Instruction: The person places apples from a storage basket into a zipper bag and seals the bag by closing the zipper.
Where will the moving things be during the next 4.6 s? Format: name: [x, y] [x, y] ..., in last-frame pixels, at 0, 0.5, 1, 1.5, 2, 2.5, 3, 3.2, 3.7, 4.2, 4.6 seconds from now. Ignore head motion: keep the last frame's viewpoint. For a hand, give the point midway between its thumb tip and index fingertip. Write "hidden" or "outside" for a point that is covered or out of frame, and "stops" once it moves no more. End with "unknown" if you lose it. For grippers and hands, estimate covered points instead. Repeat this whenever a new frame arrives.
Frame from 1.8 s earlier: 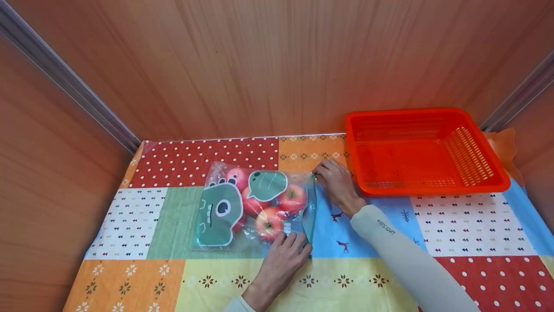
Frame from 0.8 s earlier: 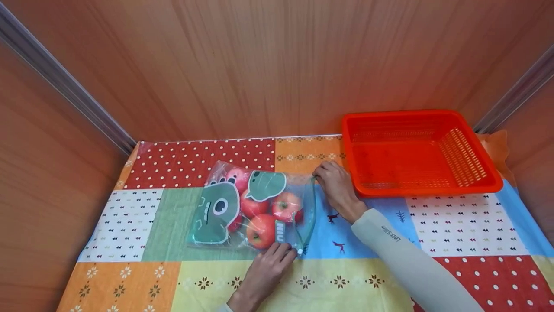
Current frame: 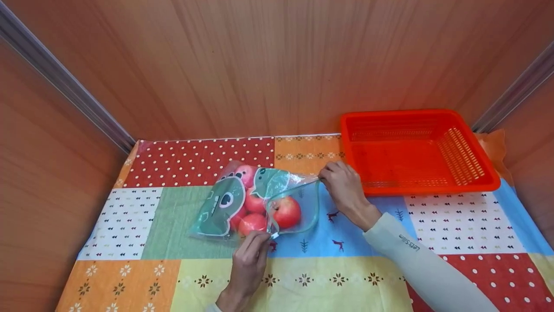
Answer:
clear dinosaur-print zipper bag of apples: [256, 203] [263, 201] [273, 200] [281, 200] [290, 200] [298, 199] [303, 199] [305, 200] [309, 198] stops
left hand: [269, 240] [260, 235] [254, 230] [244, 223] [239, 216] [238, 207] [235, 192] [237, 189] [239, 184] [240, 179] [242, 177]
right hand: [314, 179] [325, 182] [336, 186] [351, 189] [361, 190] [373, 190] [382, 186] [387, 183] [395, 171] [396, 164] [395, 165]

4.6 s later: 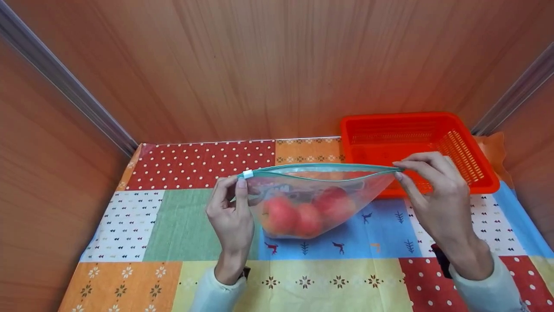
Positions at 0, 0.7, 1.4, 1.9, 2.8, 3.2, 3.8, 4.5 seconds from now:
right hand: [393, 169] [267, 187] [242, 178] [248, 174] [272, 168] [284, 165] [308, 164] [340, 160]

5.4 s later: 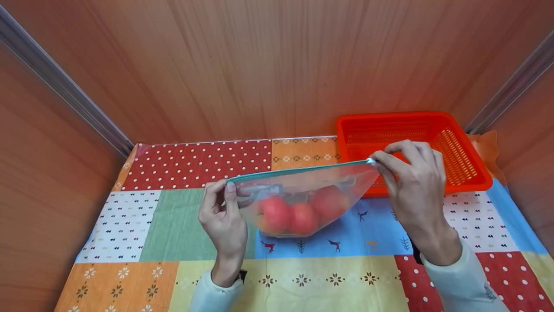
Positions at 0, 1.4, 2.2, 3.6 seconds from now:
clear dinosaur-print zipper bag of apples: [303, 198] [318, 248] [308, 270] [298, 241]
left hand: [230, 184] [265, 244] [269, 274] [252, 183]
right hand: [369, 159] [380, 262] [345, 228] [324, 183]

